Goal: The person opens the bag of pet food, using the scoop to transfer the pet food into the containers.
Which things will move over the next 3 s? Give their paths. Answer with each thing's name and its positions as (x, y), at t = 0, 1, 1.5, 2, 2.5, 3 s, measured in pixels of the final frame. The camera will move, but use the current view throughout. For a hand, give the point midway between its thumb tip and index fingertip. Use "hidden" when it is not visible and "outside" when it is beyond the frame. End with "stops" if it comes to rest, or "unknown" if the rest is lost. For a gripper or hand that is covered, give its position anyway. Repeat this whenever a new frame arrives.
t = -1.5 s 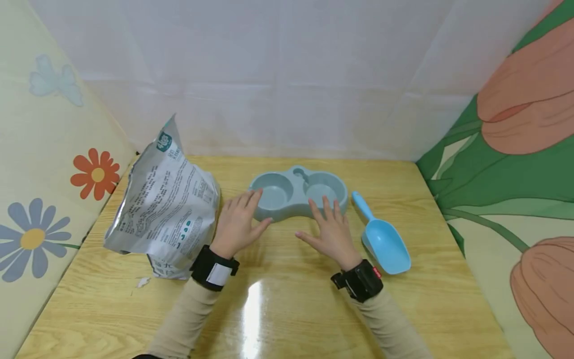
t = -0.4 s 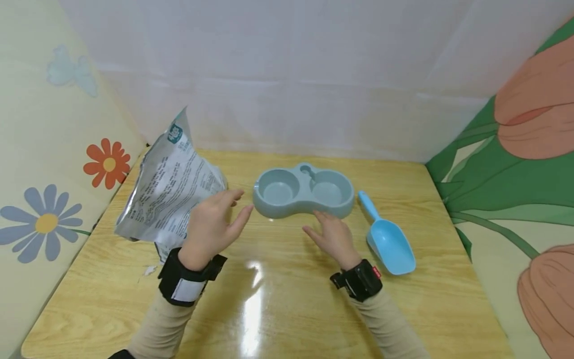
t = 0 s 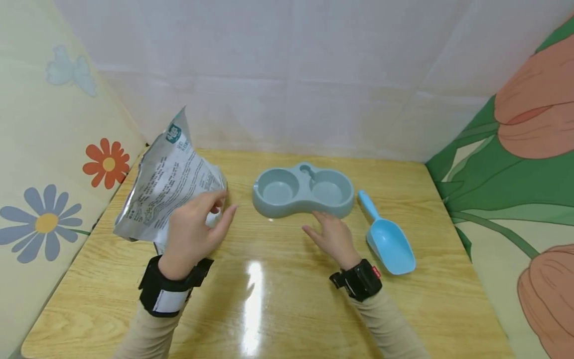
left hand: (241, 204) (199, 213) (179, 208) (153, 180) (144, 176) (151, 179)
right hand: (320, 220) (319, 221) (321, 224) (323, 224) (322, 227) (308, 224)

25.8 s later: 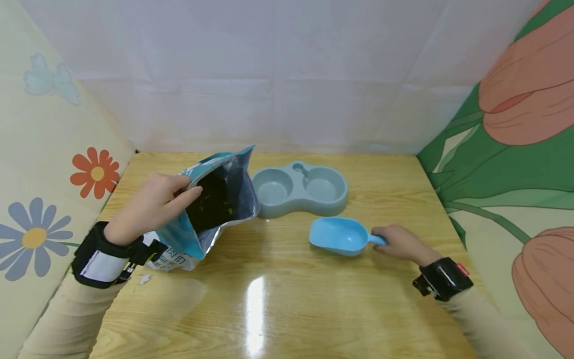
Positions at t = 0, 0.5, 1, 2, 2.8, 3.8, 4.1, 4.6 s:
silver and teal pet food bag: (199, 209) (200, 210) (201, 210) (194, 212) (206, 214) stops
blue plastic scoop: (345, 236) (330, 224) (315, 206) (244, 199) (269, 213) (239, 217) (235, 222) (231, 224)
right hand: (387, 247) (375, 239) (361, 219) (293, 207) (315, 215) (263, 208) (256, 212) (250, 214)

